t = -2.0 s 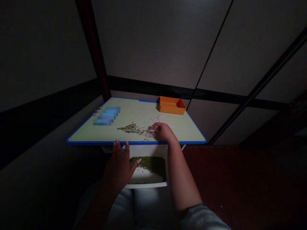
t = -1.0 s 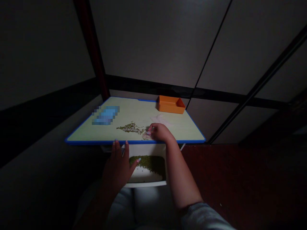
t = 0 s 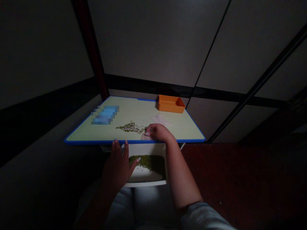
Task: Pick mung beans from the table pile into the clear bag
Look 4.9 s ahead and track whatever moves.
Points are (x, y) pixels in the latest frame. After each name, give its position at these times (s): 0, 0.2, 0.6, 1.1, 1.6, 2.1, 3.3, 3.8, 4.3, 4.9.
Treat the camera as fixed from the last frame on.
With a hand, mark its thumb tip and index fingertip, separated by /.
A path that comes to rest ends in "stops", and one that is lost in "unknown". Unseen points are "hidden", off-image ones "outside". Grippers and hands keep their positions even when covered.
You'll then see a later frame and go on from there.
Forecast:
small clear plastic bag: (145, 134) (146, 134) (149, 130) (150, 130) (156, 125) (152, 125) (154, 127) (157, 125) stops
right hand: (148, 135)/(147, 133) (148, 135)/(147, 134) (151, 132)/(151, 130) (152, 132)/(153, 130) (159, 125)/(160, 124) (155, 125)/(155, 124) (156, 129)/(157, 128) (160, 127)/(162, 126) (161, 124)/(162, 123) (159, 123)/(160, 122)

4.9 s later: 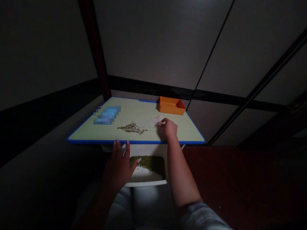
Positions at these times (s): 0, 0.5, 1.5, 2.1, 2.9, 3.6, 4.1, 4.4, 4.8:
small clear plastic bag: (157, 124) (157, 124) (155, 125) (150, 130) (146, 133) (148, 132) (151, 129) stops
right hand: (160, 125)/(161, 123) (160, 125)/(161, 124) (158, 125)/(159, 124) (153, 131)/(154, 129) (147, 134)/(148, 132) (150, 133)/(151, 130) (154, 130)/(155, 128) stops

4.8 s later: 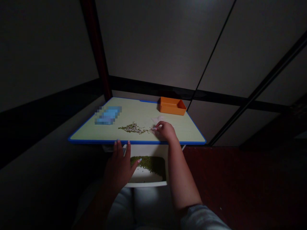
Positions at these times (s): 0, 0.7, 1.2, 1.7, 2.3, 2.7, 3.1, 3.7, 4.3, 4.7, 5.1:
small clear plastic bag: (153, 128) (151, 131) (150, 131) (153, 129) (152, 129) (154, 130) (153, 130) (153, 129) (159, 126) stops
right hand: (155, 130)/(156, 129) (154, 132)/(154, 131) (151, 132)/(153, 130) (152, 130)/(157, 129) (155, 128)/(157, 127) (155, 130)/(158, 129) (154, 131)/(157, 130) (152, 131)/(157, 130) (160, 128)/(163, 127) stops

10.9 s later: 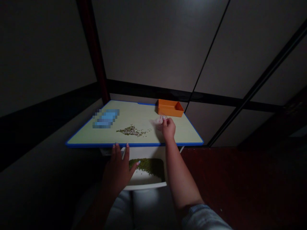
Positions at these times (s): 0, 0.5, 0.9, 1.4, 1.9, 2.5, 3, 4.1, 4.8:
small clear plastic bag: (160, 121) (157, 123) (155, 124) (155, 124) (155, 124) (155, 124) (155, 124) (148, 127) (142, 125)
left hand: (137, 161)/(127, 146) (137, 161)/(127, 146) (137, 162)/(127, 146) (137, 162)/(127, 147) (137, 161)/(127, 146) (137, 161)/(127, 146) (137, 161)/(127, 146) (137, 161)/(127, 146) (118, 122)/(108, 114)

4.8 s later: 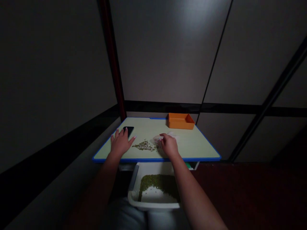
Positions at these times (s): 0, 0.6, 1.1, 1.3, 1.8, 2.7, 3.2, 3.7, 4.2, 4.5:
small clear plastic bag: (156, 140) (166, 139) (162, 142) (161, 143) (167, 142) (164, 144) (165, 144) (164, 144) (162, 148) (164, 145)
left hand: (134, 137)/(126, 130) (145, 163)/(137, 151) (147, 173)/(139, 158) (147, 174)/(139, 158) (147, 173)/(139, 157) stops
right hand: (162, 140)/(160, 136) (169, 140)/(168, 137) (166, 142)/(164, 139) (165, 144)/(163, 140) (171, 142)/(169, 139) (168, 143)/(165, 141) (170, 143)/(167, 142) (170, 143)/(167, 141) (166, 147)/(164, 146) (168, 144)/(165, 143)

